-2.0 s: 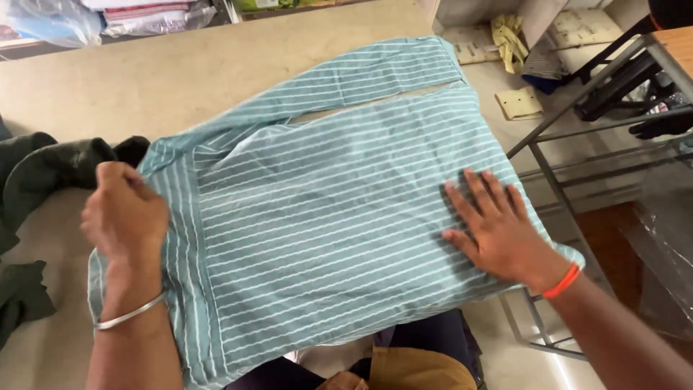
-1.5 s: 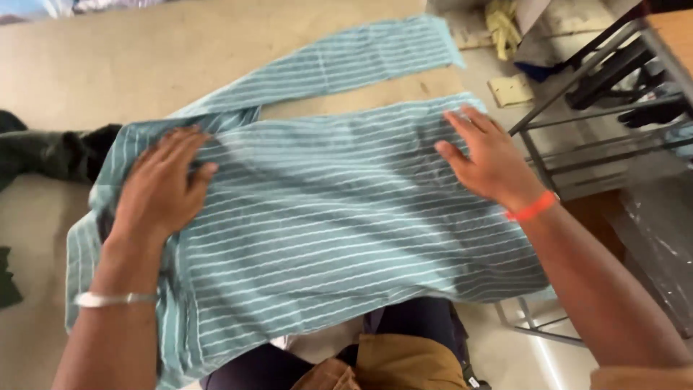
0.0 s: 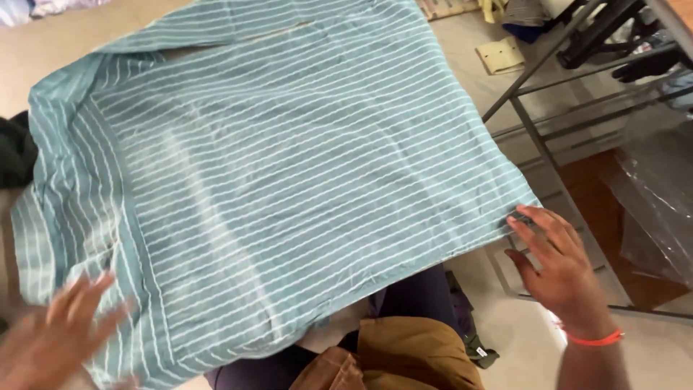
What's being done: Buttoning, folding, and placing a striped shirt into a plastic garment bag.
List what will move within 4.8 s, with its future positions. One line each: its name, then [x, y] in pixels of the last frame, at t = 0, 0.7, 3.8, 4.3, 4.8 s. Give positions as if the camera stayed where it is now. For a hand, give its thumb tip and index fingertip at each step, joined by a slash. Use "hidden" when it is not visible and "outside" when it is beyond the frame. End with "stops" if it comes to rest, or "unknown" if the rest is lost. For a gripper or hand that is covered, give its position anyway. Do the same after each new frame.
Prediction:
teal shirt with white stripes: [276, 184] [285, 184] [274, 194] [274, 170] [264, 166]
left hand: [132, 359]/[127, 305] outside/[139, 359] unknown
right hand: [506, 257]/[506, 222] [531, 238]/[536, 225] [545, 251]/[547, 233] [531, 169]/[527, 160] [501, 136]/[503, 113]

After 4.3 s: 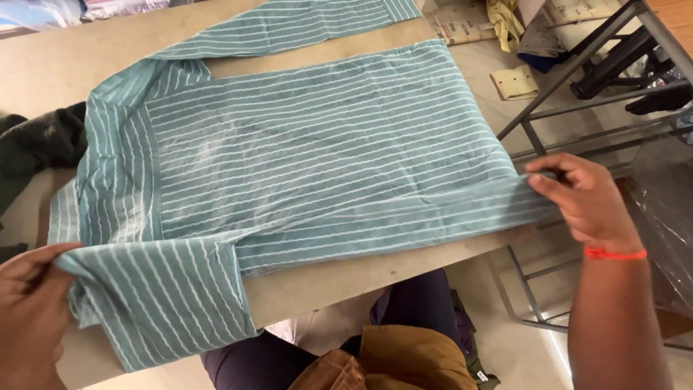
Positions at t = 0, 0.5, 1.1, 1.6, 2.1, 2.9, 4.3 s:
left hand: [66, 261]/[72, 256] [74, 264]/[82, 250] [259, 282]/[262, 261] [356, 262]/[342, 215] [345, 251]/[340, 221] [328, 249]/[322, 222] [298, 255]/[302, 242]
right hand: [534, 181]/[531, 172] [505, 148]/[508, 126] [418, 201]/[416, 155] [374, 243]/[364, 190] [393, 235]/[385, 222] [389, 240]/[391, 217] [393, 229]/[392, 219]

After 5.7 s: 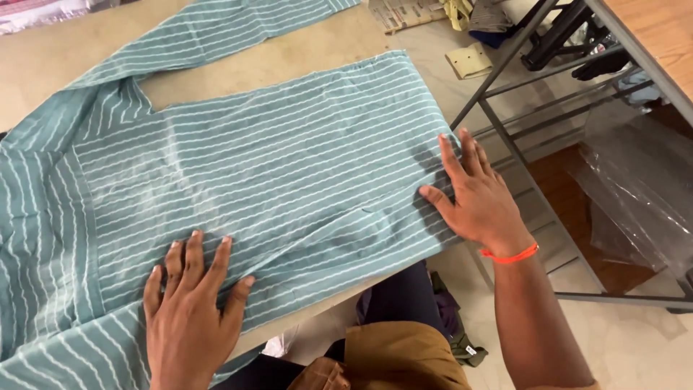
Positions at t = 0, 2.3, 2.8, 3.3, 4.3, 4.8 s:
teal shirt with white stripes: [244, 200] [242, 207] [259, 197] [238, 210] [247, 209] [247, 204]
right hand: [422, 188]/[444, 133] outside/[306, 367] outside/[295, 375] [349, 374]/[331, 368] [459, 350]/[441, 316] [493, 174]/[475, 142]

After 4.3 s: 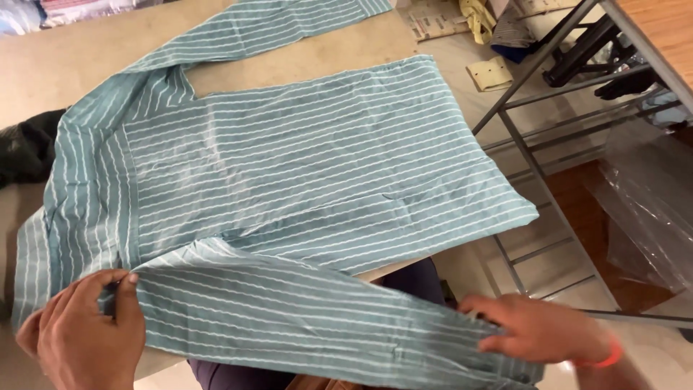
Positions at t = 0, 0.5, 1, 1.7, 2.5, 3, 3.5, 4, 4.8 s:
teal shirt with white stripes: [276, 195] [281, 187] [276, 192] [288, 192] [284, 196] [283, 199] [301, 204] [310, 213] [300, 219]
left hand: [124, 288]/[122, 290] [122, 285]/[117, 290] [201, 275]/[148, 243] [266, 271]/[237, 225] [139, 147]/[52, 98] [99, 158]/[82, 136] [80, 223]/[66, 199] [134, 244]/[89, 186] [314, 214]/[294, 172]
right hand: [476, 345]/[458, 313] [523, 172]/[504, 142] [431, 225]/[437, 168] [445, 238]/[443, 180] [437, 87]/[442, 46] [444, 65]/[442, 52] [490, 121]/[493, 121] [492, 158]/[477, 126] [437, 149]/[459, 109]

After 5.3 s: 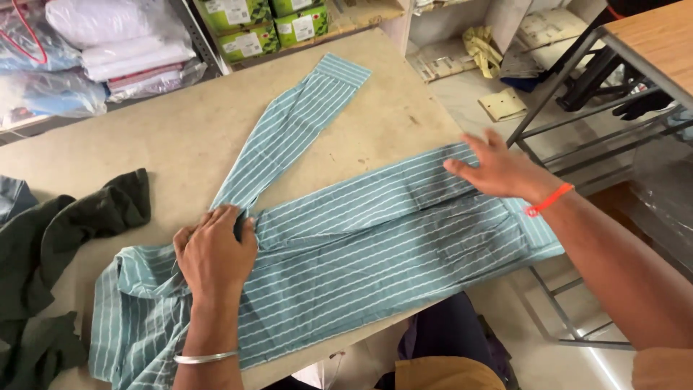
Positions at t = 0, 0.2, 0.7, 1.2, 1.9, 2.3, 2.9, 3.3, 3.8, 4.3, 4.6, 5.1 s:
teal shirt with white stripes: [319, 255] [312, 249] [332, 256] [312, 260] [321, 261] [331, 258] [330, 262] [326, 253] [341, 249] [347, 244] [352, 244] [404, 253]
left hand: [248, 221]/[235, 209] [233, 217]/[233, 219] [221, 211]/[220, 211] [243, 215]/[239, 214] [210, 240]/[222, 219] [249, 266]/[261, 236] [214, 251]/[193, 233] [183, 282]/[159, 262] [154, 269]/[132, 251] [172, 276]/[108, 281] [176, 272]/[122, 273] [251, 185]/[206, 139]
right hand: [449, 166]/[466, 132] [410, 148]/[419, 96] [326, 134]/[309, 106] [380, 98]/[381, 69] [469, 78]/[474, 54] [504, 190]/[473, 165] [519, 202]/[491, 175] [517, 171]/[496, 143] [517, 171]/[502, 169] [503, 173]/[496, 178] [521, 179]/[506, 175] [595, 288]/[582, 278]

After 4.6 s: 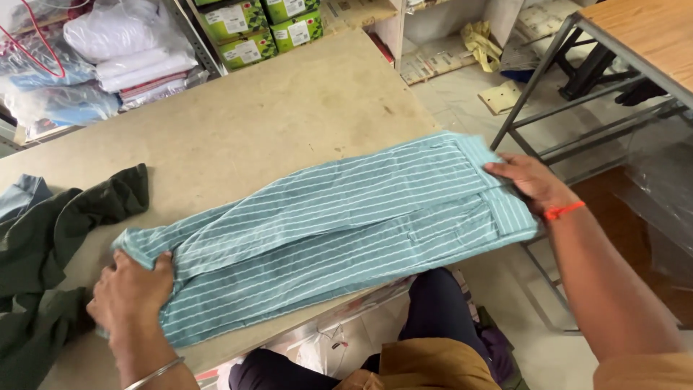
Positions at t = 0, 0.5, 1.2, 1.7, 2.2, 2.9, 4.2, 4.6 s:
teal shirt with white stripes: [330, 233] [379, 241] [354, 227] [332, 217] [322, 213] [323, 218] [318, 237] [286, 226]
left hand: [169, 257]/[122, 258] [237, 180]/[196, 139] [302, 204]/[263, 172] [282, 164]/[264, 130] [331, 366]/[332, 361] [396, 375]/[365, 336] outside [242, 306]/[254, 294]
right hand: [487, 167]/[478, 165] [567, 273]/[558, 264] [538, 313]/[536, 297] [466, 332]/[458, 316] [448, 333]/[438, 309] [501, 321]/[470, 313] [491, 370]/[480, 358] [420, 244]/[405, 229]

